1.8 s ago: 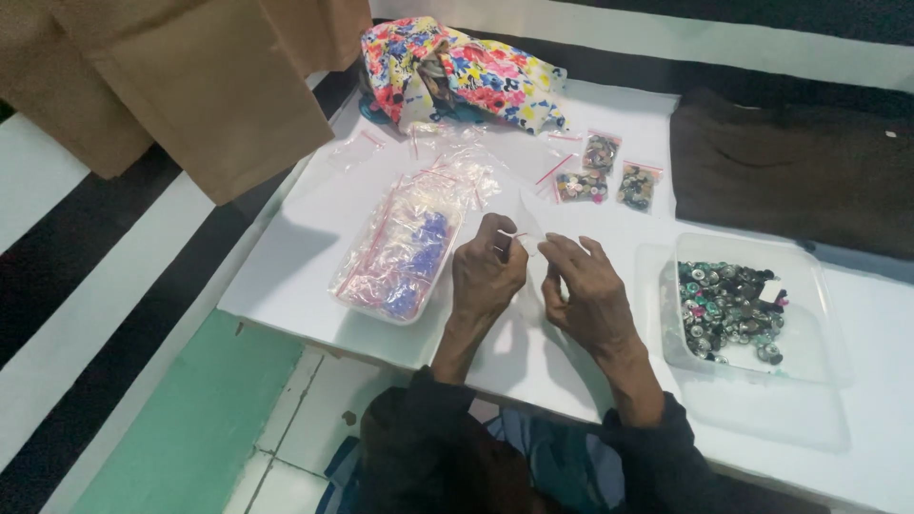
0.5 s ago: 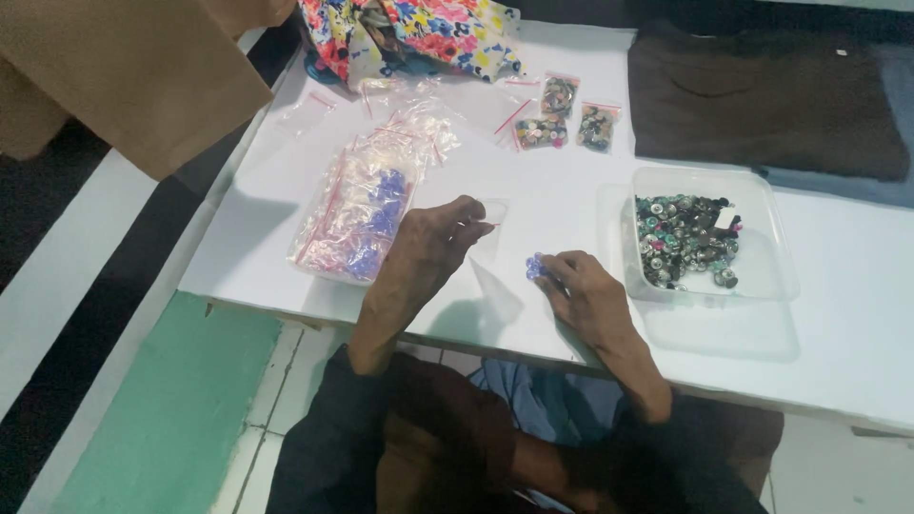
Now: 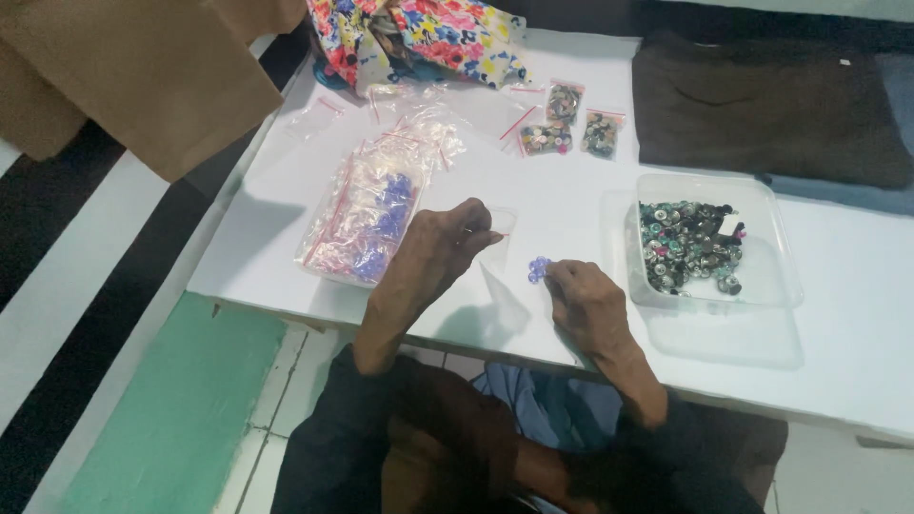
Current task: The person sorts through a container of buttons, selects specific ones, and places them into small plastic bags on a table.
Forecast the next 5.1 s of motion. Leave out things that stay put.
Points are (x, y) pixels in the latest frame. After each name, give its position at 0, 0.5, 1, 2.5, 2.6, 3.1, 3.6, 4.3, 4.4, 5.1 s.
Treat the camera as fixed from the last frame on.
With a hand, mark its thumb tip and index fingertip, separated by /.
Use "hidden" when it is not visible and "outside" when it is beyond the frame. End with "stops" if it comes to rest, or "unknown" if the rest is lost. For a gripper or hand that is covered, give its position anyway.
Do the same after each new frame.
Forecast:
small clear zip bag with red seal: (497, 238) (514, 252) (498, 237) (496, 245) (497, 246) (494, 249) (501, 256) (509, 250) (516, 245) (503, 225)
bunch of small blue buttons: (538, 270) (538, 270) (538, 270) (492, 261) (494, 260) (491, 263) (502, 269) (512, 263) (511, 261) (505, 246)
left hand: (496, 237)/(485, 232) (517, 238)/(507, 233) (494, 236)/(483, 228) (491, 241)/(485, 235) (491, 241)/(486, 234) (487, 247)/(484, 240) (503, 250)/(495, 245) (509, 246)/(498, 242) (516, 239)/(504, 241) (507, 202)/(498, 197)
right hand: (549, 280)/(548, 275) (532, 224)/(525, 208) (561, 260)/(541, 235) (535, 282)/(521, 266) (536, 283)/(525, 271) (543, 263)/(540, 254) (513, 229)/(509, 215) (523, 243)/(535, 196) (518, 259)/(532, 214) (525, 199)/(514, 205)

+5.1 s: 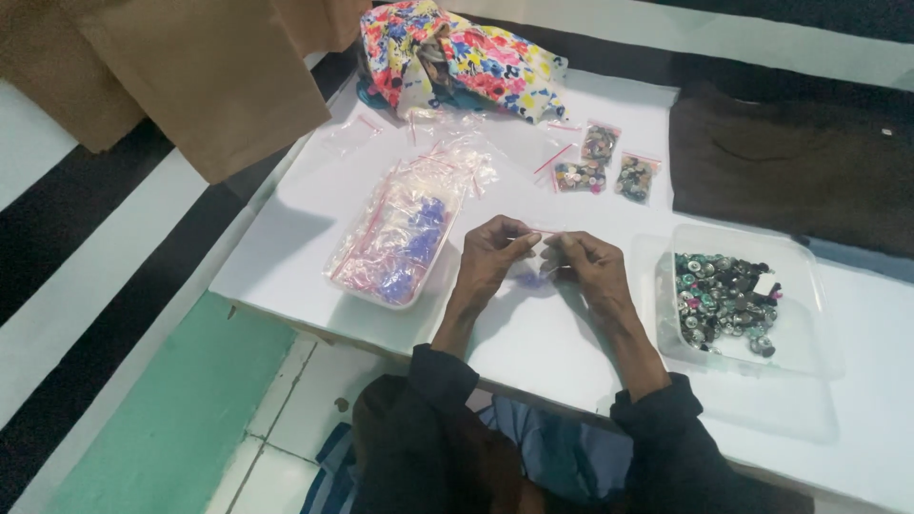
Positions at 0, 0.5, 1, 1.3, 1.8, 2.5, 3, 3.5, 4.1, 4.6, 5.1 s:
small clear zip bag with red seal: (534, 260) (533, 274) (533, 276) (532, 255) (382, 254) (370, 267) hidden hidden hidden hidden hidden
bunch of small blue buttons: (531, 280) (531, 292) (529, 297) (528, 271) (397, 248) (382, 277) hidden hidden hidden hidden hidden
left hand: (541, 237)/(531, 231) (543, 236)/(539, 240) (537, 238)/(533, 242) (529, 224)/(527, 231) (354, 246)/(346, 253) (337, 261)/(345, 242) (380, 245)/(385, 212) (384, 250)/(388, 214) (375, 233)/(371, 205) (549, 293)/(554, 270) (713, 289)/(722, 263)
right hand: (559, 236)/(546, 241) (550, 238)/(541, 243) (547, 238)/(538, 244) (536, 252)/(536, 241) (405, 244)/(412, 227) (379, 298)/(383, 274) (393, 241)/(392, 203) (395, 247)/(394, 202) (396, 250)/(406, 191) (577, 246)/(580, 220) (741, 261)/(721, 247)

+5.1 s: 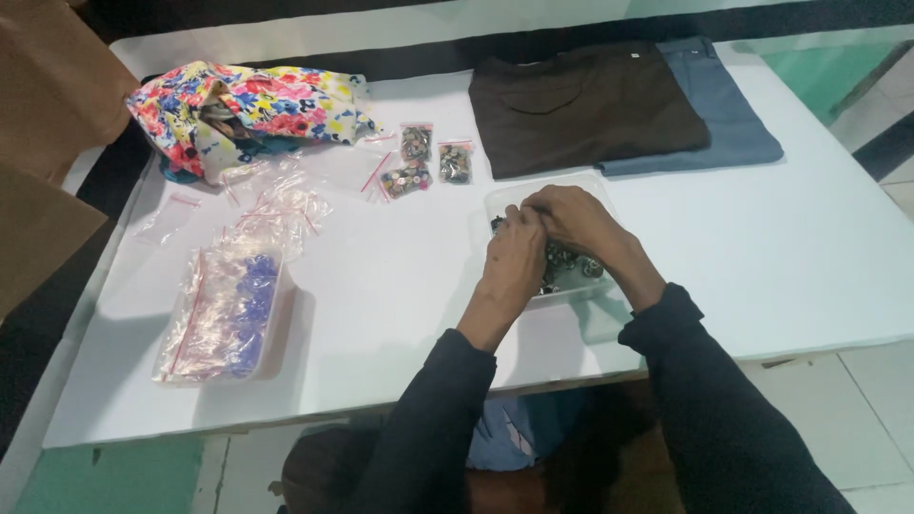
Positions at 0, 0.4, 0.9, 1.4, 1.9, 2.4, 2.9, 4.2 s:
left hand: (527, 243)/(525, 219) (530, 241)/(523, 234) (531, 234)/(535, 228) (539, 209)/(536, 198) (520, 218)/(544, 184) (508, 233)/(522, 214) (528, 229)/(527, 211) (528, 246)/(530, 209)
right hand: (535, 212)/(520, 206) (540, 212)/(521, 207) (546, 242)/(529, 237) (548, 194)/(536, 186) (541, 188)/(538, 189) (540, 233)/(533, 226) (539, 216)/(519, 198) (537, 217)/(529, 212)

